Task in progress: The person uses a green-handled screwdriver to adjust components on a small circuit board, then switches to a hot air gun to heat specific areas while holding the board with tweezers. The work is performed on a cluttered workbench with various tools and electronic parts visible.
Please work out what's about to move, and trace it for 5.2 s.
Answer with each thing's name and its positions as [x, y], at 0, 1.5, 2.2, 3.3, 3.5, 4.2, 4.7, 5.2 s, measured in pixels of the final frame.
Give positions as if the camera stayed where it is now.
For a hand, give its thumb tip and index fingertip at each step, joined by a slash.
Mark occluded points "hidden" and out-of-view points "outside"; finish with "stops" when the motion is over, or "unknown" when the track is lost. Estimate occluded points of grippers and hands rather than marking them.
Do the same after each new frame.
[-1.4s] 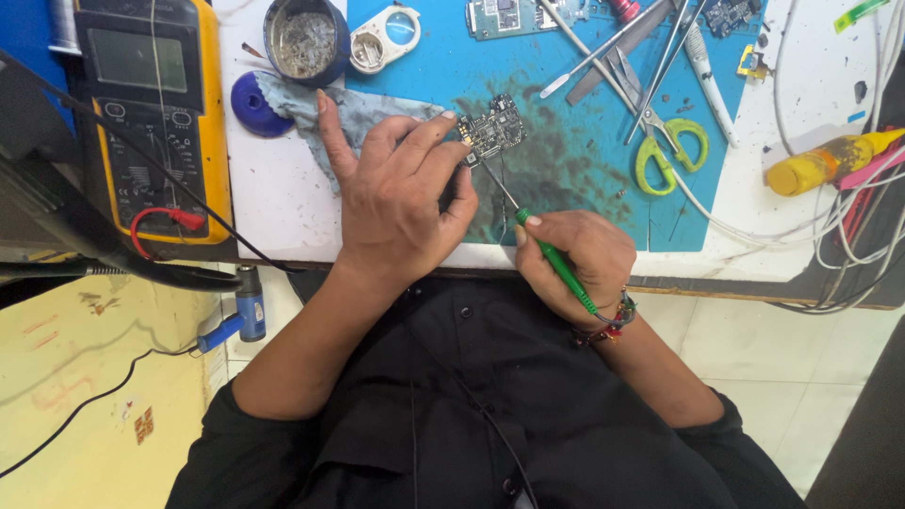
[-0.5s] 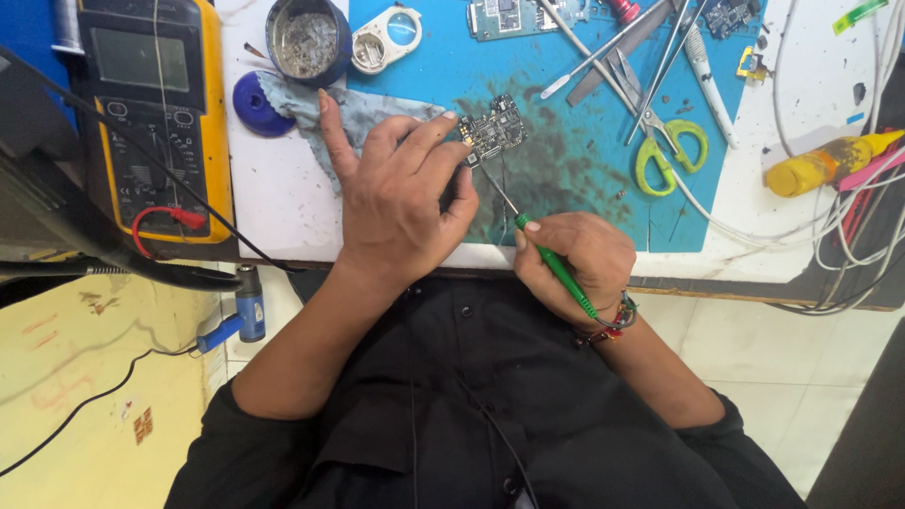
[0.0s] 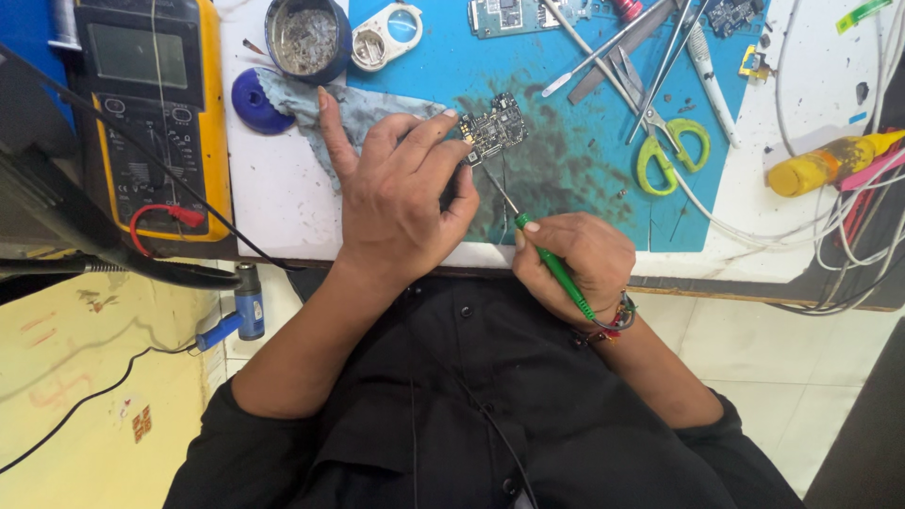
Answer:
left hand: [467, 167]/[461, 152] [444, 173]/[461, 142] [453, 166]/[459, 116] [451, 166]/[462, 143] stops

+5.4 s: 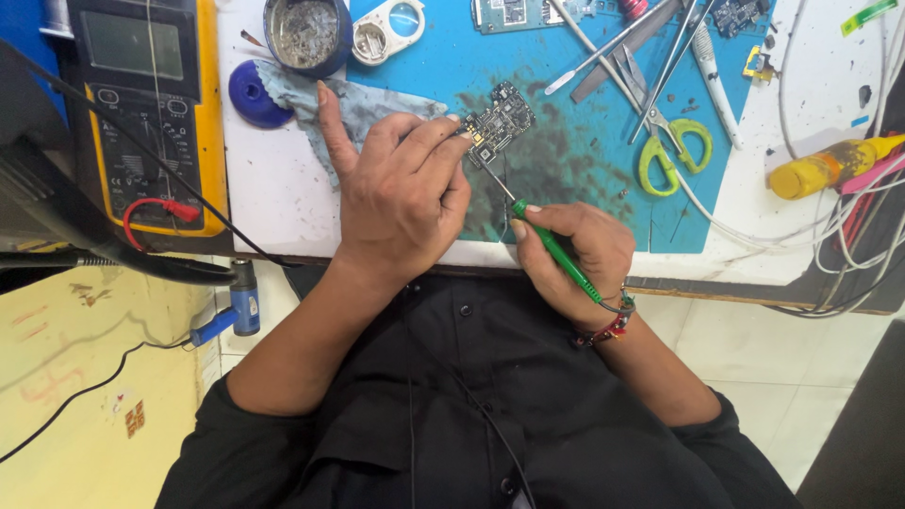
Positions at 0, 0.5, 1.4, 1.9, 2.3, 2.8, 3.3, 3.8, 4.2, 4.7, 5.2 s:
green-handled soldering iron: [536, 228] [538, 228] [545, 220] [541, 221] [542, 219] [541, 218] [557, 218] [575, 223] [572, 223] [559, 224] [553, 223]
left hand: [451, 162]/[464, 140] [452, 160]/[463, 142] [453, 161]/[466, 137] [455, 161]/[467, 138] [455, 160]/[462, 143] [455, 161]/[466, 140] [459, 166]/[468, 144] [481, 185]/[486, 87] [489, 175]/[470, 85] [491, 176]/[468, 88] [493, 175]/[468, 98]
right hand: [520, 222]/[533, 214] [521, 221]/[534, 212] [525, 212]/[540, 201] [520, 214]/[535, 205] [521, 215]/[535, 203] [518, 214]/[534, 201] [543, 211]/[557, 199] [563, 214]/[577, 204] [557, 213]/[572, 201] [543, 216]/[555, 208] [532, 214]/[545, 207]

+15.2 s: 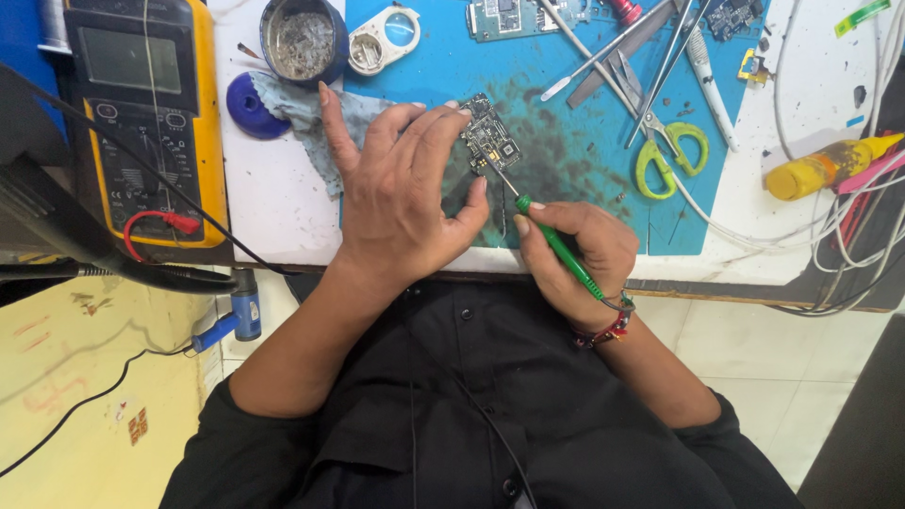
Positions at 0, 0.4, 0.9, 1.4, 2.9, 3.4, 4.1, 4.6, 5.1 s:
green-handled soldering iron: [543, 226] [543, 226] [541, 226] [617, 210] [565, 223] [539, 215] stops
small black circuit board: [485, 134] [485, 134] [485, 134] [487, 138] [474, 149] stops
left hand: [482, 182]/[461, 116] [483, 181]/[460, 117] [483, 181]/[461, 117] [498, 183]/[460, 112] [471, 193]/[443, 135] stops
right hand: [522, 221]/[535, 212] [521, 220]/[533, 211] [522, 219]/[533, 209] [598, 198]/[612, 191] [554, 212]/[566, 201] [522, 208]/[531, 200] stops

